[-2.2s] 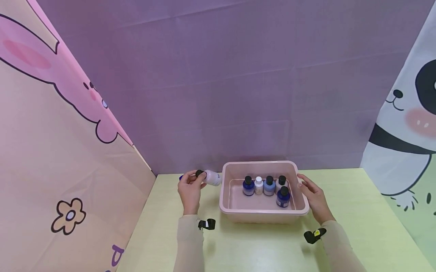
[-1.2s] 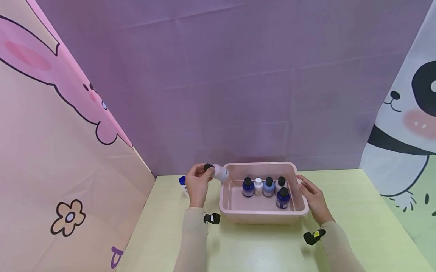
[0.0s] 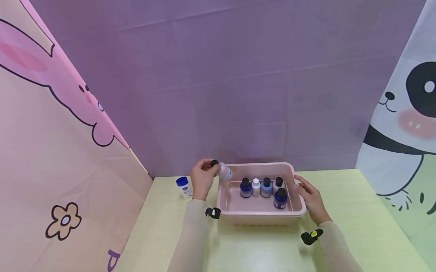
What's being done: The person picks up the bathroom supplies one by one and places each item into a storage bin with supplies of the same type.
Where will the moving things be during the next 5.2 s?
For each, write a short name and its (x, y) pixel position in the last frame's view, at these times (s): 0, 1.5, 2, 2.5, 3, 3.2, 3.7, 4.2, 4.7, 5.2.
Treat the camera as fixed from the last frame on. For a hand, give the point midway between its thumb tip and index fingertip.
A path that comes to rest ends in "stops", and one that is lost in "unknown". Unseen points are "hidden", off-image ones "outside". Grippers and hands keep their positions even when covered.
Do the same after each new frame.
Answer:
pale pink bottle with black cap: (223, 170) (230, 176) (231, 176) (232, 178) (233, 179) (233, 180) (233, 182) (233, 183) stops
left hand: (211, 162) (223, 167) (224, 167) (225, 169) (226, 171) (226, 171) (226, 174) stops

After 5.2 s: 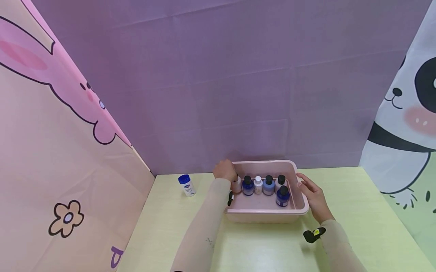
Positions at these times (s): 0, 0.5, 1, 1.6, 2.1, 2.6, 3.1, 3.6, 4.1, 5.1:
left hand: (228, 174) (228, 175) (228, 175) (230, 174) (231, 173) (230, 171) (226, 169) (220, 168) (216, 174) (194, 175)

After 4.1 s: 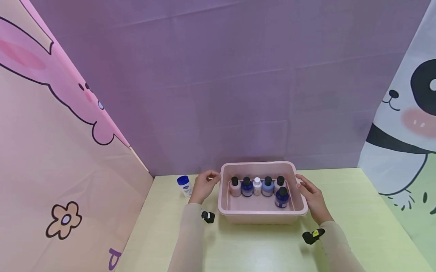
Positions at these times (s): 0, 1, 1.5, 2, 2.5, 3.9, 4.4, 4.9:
left hand: (215, 175) (193, 176) (180, 178) (177, 178) (177, 177) (177, 180) (178, 181) (180, 178)

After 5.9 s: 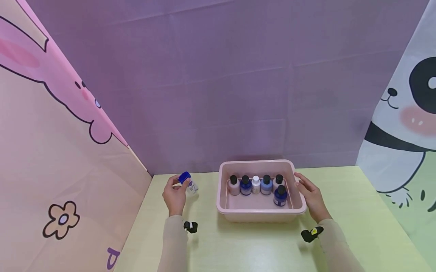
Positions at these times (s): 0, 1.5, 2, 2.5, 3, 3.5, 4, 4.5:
white lotion bottle with blue cap: (189, 182) (193, 179) (195, 177) (196, 175) (197, 173) (198, 173) (199, 171) (202, 170)
left hand: (180, 176) (184, 172) (186, 170) (186, 169) (187, 167) (188, 165) (188, 164) (192, 163)

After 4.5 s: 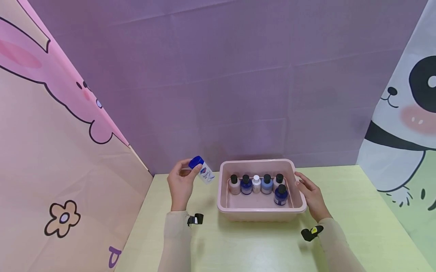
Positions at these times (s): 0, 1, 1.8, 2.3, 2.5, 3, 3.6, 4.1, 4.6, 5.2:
white lotion bottle with blue cap: (202, 169) (213, 169) (220, 170) (226, 172) (228, 173) (230, 177) (232, 181) (233, 183) stops
left hand: (192, 162) (203, 160) (209, 161) (215, 164) (216, 165) (220, 168) (222, 173) (224, 175) (224, 176) (227, 178)

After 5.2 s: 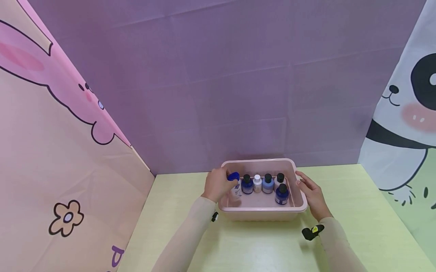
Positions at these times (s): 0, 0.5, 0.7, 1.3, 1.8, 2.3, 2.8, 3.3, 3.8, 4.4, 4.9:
left hand: (228, 178) (229, 181) (230, 183) (230, 182) (228, 179) (227, 179) (227, 179) (227, 180) (229, 180) (221, 178) (215, 181)

